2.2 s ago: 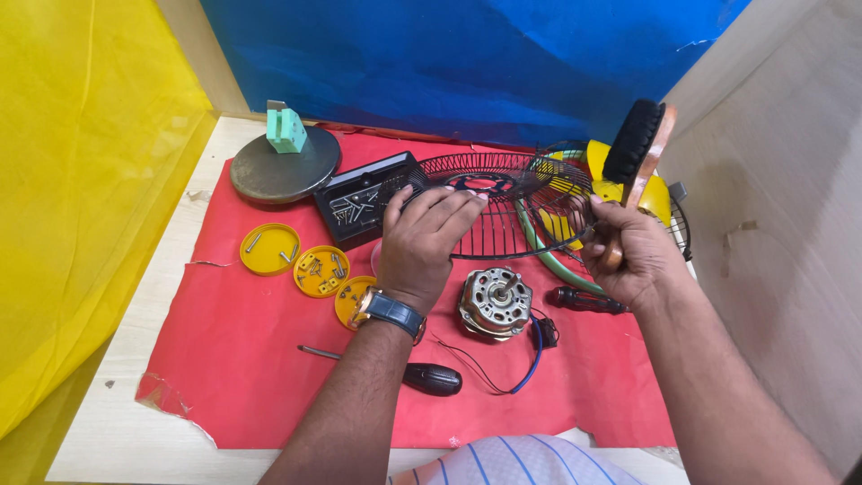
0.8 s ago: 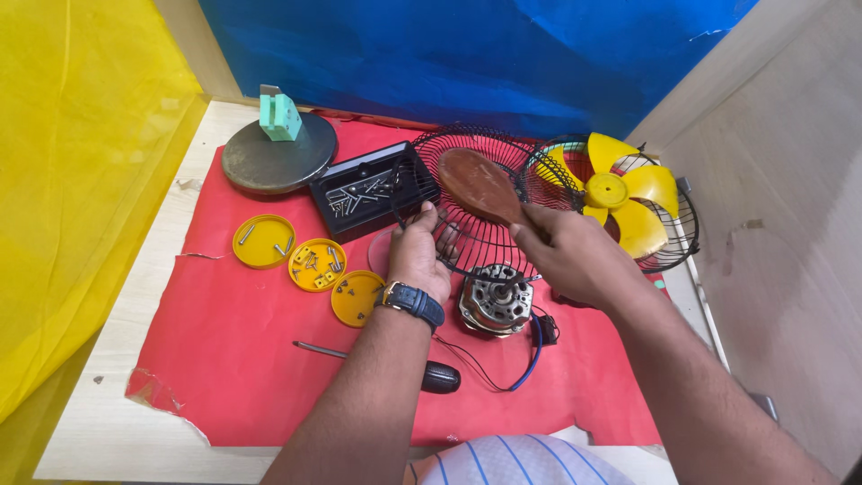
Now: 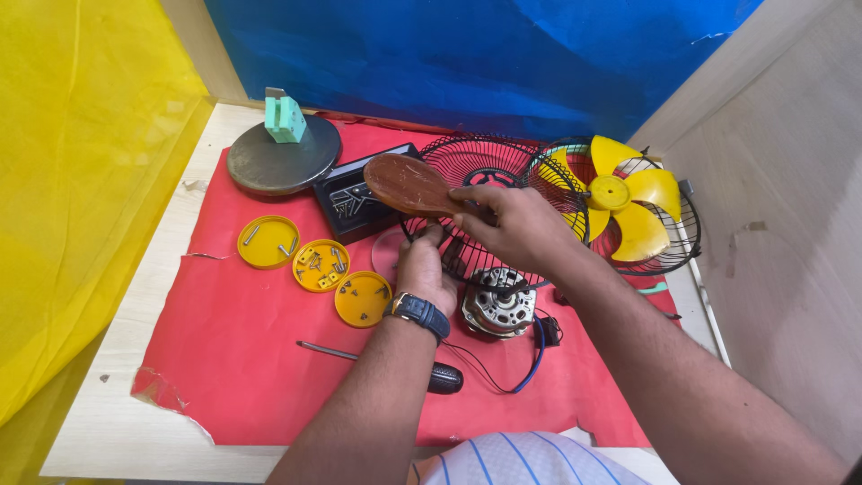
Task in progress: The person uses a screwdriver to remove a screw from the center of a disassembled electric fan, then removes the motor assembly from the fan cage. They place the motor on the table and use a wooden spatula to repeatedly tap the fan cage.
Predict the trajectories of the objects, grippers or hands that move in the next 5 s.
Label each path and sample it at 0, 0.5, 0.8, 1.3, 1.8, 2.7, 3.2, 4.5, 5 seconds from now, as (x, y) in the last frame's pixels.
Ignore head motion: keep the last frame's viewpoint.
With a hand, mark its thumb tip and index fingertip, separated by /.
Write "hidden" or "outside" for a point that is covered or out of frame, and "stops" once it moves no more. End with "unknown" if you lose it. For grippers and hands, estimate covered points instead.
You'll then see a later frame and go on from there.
black wire fan cage: (493, 199) (495, 202) (503, 206) (503, 206) (506, 198) (507, 197) (507, 202) stops
wooden brush with black bristles: (422, 191) (467, 154) (523, 143) (600, 171) (534, 215) (549, 217) (562, 220) (548, 208) (552, 208)
left hand: (435, 219)/(438, 214) (431, 217)/(432, 223) (435, 218)/(443, 225) (433, 217)/(439, 225) (420, 216)/(435, 212) (425, 211)/(443, 206) (438, 207)/(449, 210) (469, 229)/(446, 223) (469, 231)/(441, 228)
right hand: (455, 222)/(454, 191) (496, 180)/(501, 160) (540, 166)/(549, 151) (616, 201)/(630, 190) (560, 260)/(573, 242) (610, 250)/(603, 237) (584, 259)/(604, 242) (565, 250)/(580, 225) (566, 250)/(581, 232)

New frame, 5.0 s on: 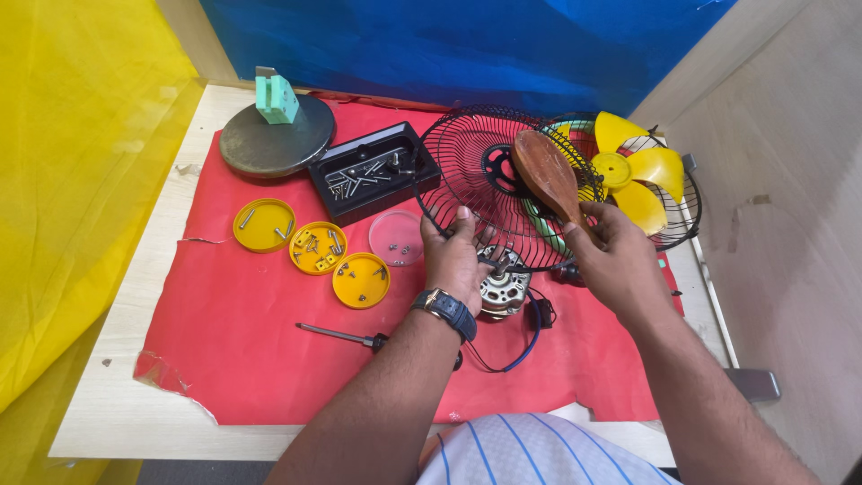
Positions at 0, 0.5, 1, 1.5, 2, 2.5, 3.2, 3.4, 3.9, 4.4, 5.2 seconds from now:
wooden brush with black bristles: (554, 185) (573, 186) (539, 188) (513, 193) (504, 193) (523, 188) (527, 188) (493, 190) (522, 202) (530, 205) (553, 204)
left hand: (468, 210)/(440, 208) (470, 212)/(443, 208) (469, 213)/(438, 208) (467, 210)/(446, 204) (466, 213)/(442, 204) (469, 212)/(440, 207) (472, 214)/(440, 210) (471, 210)/(452, 200) (466, 207)/(463, 214) (459, 193)/(465, 200) (494, 213)/(459, 220)
right hand: (568, 228)/(583, 209) (581, 227)/(592, 213) (559, 230)/(568, 212) (544, 243)/(553, 217) (530, 247)/(544, 221) (538, 238)/(558, 217) (538, 235)/(559, 215) (522, 246)/(538, 220) (548, 264)/(562, 241) (563, 267)/(569, 270) (581, 260)/(587, 272)

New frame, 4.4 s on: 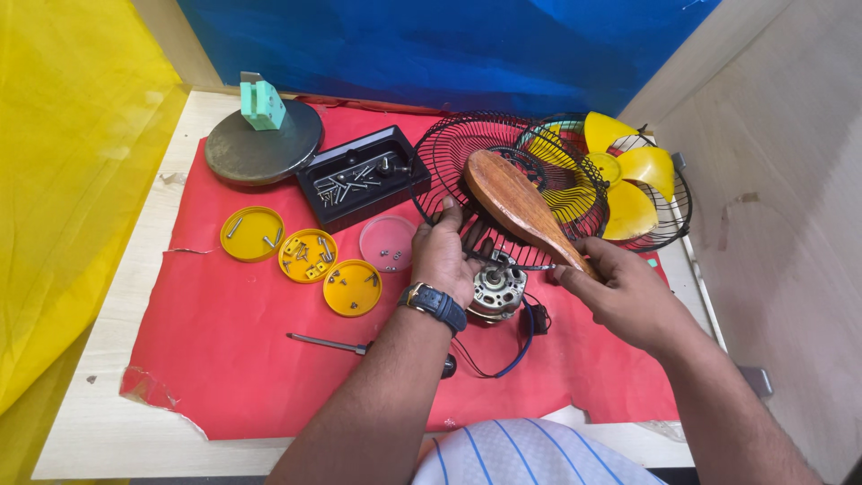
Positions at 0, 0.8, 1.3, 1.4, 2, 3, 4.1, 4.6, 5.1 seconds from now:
wooden brush with black bristles: (521, 209) (544, 206) (590, 184) (596, 176) (537, 192) (548, 193) (540, 188) (539, 198) (533, 196)
left hand: (450, 197)/(456, 203) (485, 217)/(450, 224) (487, 215)/(456, 224) (487, 216)/(456, 225) (485, 215)/(458, 224) (485, 213)/(459, 221) (504, 235)/(460, 222) (499, 219)/(457, 223) (495, 217)/(450, 224)
right hand: (555, 271)/(561, 273) (573, 262)/(580, 274) (601, 234)/(613, 249) (604, 227)/(616, 240) (556, 250)/(563, 244) (562, 240)/(575, 221) (553, 247)/(578, 223) (557, 252)/(575, 231) (554, 246)/(563, 229)

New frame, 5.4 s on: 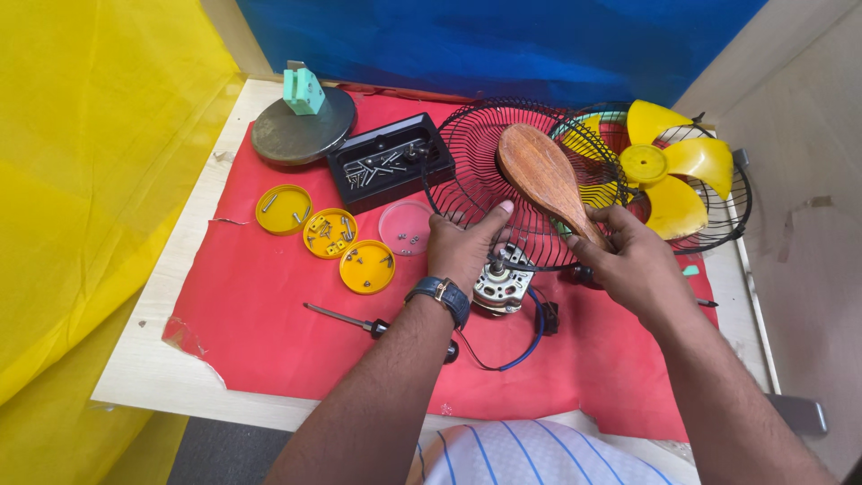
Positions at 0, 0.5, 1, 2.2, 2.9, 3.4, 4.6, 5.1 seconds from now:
wooden brush with black bristles: (548, 182) (548, 179) (535, 101) (553, 96) (619, 152) (621, 214) (492, 195) (520, 140)
left hand: (506, 204)/(467, 211) (505, 207)/(465, 212) (509, 212)/(466, 216) (505, 209)/(467, 218) (508, 204)/(466, 211) (506, 205)/(466, 211) (454, 196)/(465, 205) (455, 189)/(479, 216)
right hand: (570, 240)/(588, 222) (575, 231)/(594, 209) (545, 127)/(565, 109) (578, 116)/(597, 104) (633, 194)/(667, 187) (607, 279)/(639, 275) (525, 263)/(540, 230) (562, 176)/(574, 152)

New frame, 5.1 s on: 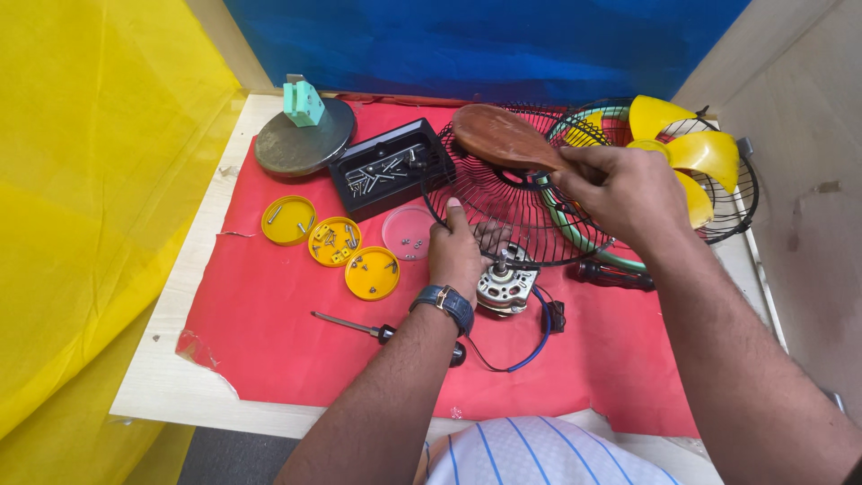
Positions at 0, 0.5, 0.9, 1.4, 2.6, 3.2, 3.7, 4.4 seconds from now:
wooden brush with black bristles: (513, 144) (536, 176) (573, 162) (571, 163) (521, 179) (513, 182) (526, 180) (526, 182)
left hand: (452, 195)/(478, 221) (458, 199)/(469, 216) (496, 201)/(469, 215) stops
right hand: (556, 178)/(567, 154) (565, 226)/(582, 211) (588, 208)/(600, 176) (586, 210)/(598, 179) (555, 230)/(561, 200) (548, 237)/(551, 201) (553, 232)/(561, 198) (558, 231)/(561, 200)

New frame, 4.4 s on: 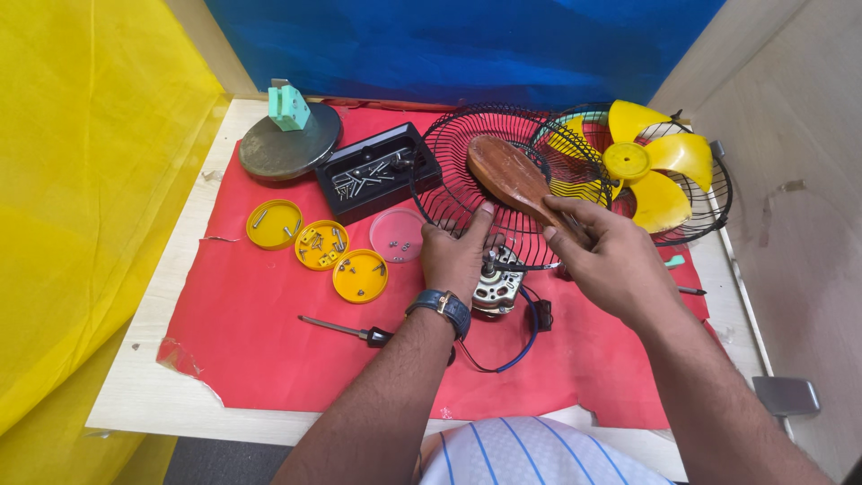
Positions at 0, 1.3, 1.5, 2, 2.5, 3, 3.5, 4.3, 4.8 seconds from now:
wooden brush with black bristles: (519, 183) (514, 183) (513, 184) (513, 185) (512, 184) (512, 185) (512, 183) (516, 189) (573, 169)
right hand: (551, 231)/(552, 201) (544, 231)/(547, 200) (544, 232)/(548, 199) (544, 233)/(547, 201) (541, 231)/(545, 200) (541, 231)/(545, 201) (544, 232)/(546, 199) (561, 236)/(553, 206) (597, 220)/(605, 191)

